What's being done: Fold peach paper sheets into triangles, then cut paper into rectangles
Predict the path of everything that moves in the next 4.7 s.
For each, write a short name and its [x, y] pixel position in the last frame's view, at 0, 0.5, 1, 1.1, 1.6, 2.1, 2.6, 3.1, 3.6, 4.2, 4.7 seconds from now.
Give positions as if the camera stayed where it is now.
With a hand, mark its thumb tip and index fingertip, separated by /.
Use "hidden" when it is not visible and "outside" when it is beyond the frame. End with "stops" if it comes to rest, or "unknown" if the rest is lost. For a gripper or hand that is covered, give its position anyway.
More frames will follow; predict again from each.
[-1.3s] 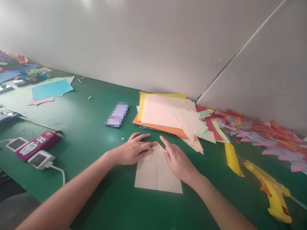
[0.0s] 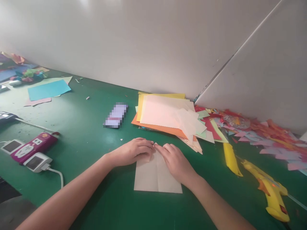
creased peach paper sheet: [157, 170] [162, 169] [162, 170] [163, 170] [165, 169] [155, 159] stops
left hand: [150, 155]/[155, 157] [154, 169]/[158, 156] [145, 159]/[148, 160] [148, 160]/[148, 162] [158, 177]/[162, 160] [153, 166]/[147, 156] [155, 162]/[153, 154] [159, 160]/[157, 150] [150, 172]/[157, 148] [160, 174]/[156, 152] [160, 174]/[157, 150]
right hand: [164, 153]/[153, 146] [173, 143]/[173, 138] [171, 145]/[168, 138] [171, 145]/[168, 138] [173, 144]/[172, 136] [173, 145]/[170, 137] [168, 149]/[171, 137] [163, 153]/[159, 150] [161, 156]/[156, 149] [162, 155]/[153, 154] [161, 156]/[152, 154]

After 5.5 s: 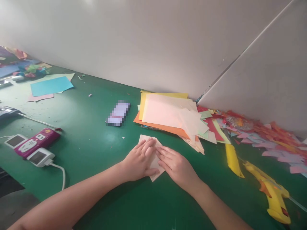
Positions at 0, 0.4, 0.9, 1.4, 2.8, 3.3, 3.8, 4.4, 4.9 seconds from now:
left hand: [161, 172]/[159, 149] [161, 173]/[158, 148] [161, 173]/[161, 147] [161, 172]/[161, 145] [159, 173]/[161, 149] [158, 173]/[158, 151] [159, 173]/[162, 148] [161, 173]/[163, 146] [161, 173]/[164, 145]
right hand: [161, 160]/[152, 151] [161, 160]/[153, 150] [162, 160]/[154, 151] [161, 160]/[154, 150] [164, 150]/[155, 142] [164, 149]/[157, 145] [162, 151]/[155, 143] [164, 151]/[156, 146] [168, 155]/[158, 147]

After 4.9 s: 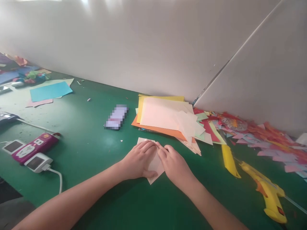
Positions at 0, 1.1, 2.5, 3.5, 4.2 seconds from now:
left hand: [159, 175]/[161, 147] [158, 174]/[159, 149] [157, 175]/[157, 155] [147, 147]/[141, 135] [144, 145]/[144, 135]
right hand: [165, 157]/[156, 149] [161, 161]/[153, 151] [177, 156]/[172, 162] [157, 167]/[150, 153] [157, 167]/[151, 153]

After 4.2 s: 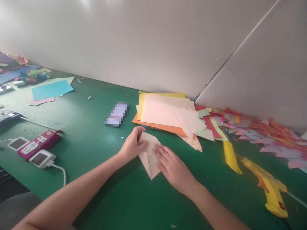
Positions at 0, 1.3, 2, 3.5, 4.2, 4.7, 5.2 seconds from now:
left hand: [145, 142]/[144, 132] [151, 153]/[155, 155] [152, 154]/[155, 156] [157, 160]/[160, 144] [154, 158]/[156, 146] [144, 149]/[138, 156] [145, 149]/[144, 148]
right hand: [158, 163]/[151, 149] [159, 163]/[155, 155] [158, 163]/[152, 150] stops

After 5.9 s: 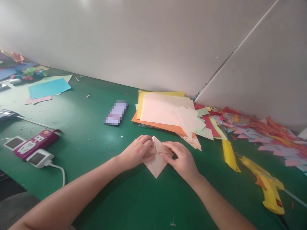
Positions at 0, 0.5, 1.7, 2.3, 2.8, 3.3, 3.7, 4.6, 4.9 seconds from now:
creased peach paper sheet: [155, 157] [159, 160] [159, 162] stops
left hand: [154, 156]/[154, 147] [157, 158]/[156, 152] [156, 156]/[160, 149] [154, 155]/[158, 150] [156, 155]/[159, 145] [155, 155]/[159, 145] [155, 155]/[159, 146] [155, 154]/[159, 147] [154, 154]/[160, 148]
right hand: [163, 153]/[162, 145] [170, 145]/[169, 140] [170, 150]/[164, 150] [170, 150]/[164, 150] [171, 151]/[164, 150] [173, 151]/[164, 149] [172, 150]/[159, 143] [171, 148]/[157, 142] [183, 152]/[168, 149]

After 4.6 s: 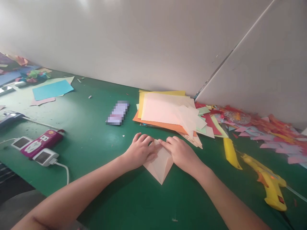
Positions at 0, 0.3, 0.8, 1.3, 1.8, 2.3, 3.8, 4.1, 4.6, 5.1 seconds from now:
creased peach paper sheet: [160, 160] [160, 160] [160, 160] [159, 161] [159, 160] [159, 161] [153, 156] stops
left hand: [156, 152]/[160, 146] [156, 152]/[161, 147] [156, 153]/[159, 145] [157, 154]/[158, 144] [154, 151]/[157, 148] [156, 153]/[156, 153] [144, 139]/[145, 134] [143, 139]/[145, 140] [145, 141]/[147, 145] [144, 142]/[148, 146]
right hand: [171, 146]/[158, 140] [184, 149]/[169, 147] [168, 147]/[168, 146] [168, 150]/[161, 147] [168, 151]/[164, 151] [158, 146]/[155, 140] [161, 148]/[156, 139] [161, 148]/[156, 139] [161, 148]/[155, 139] [160, 148]/[154, 138]

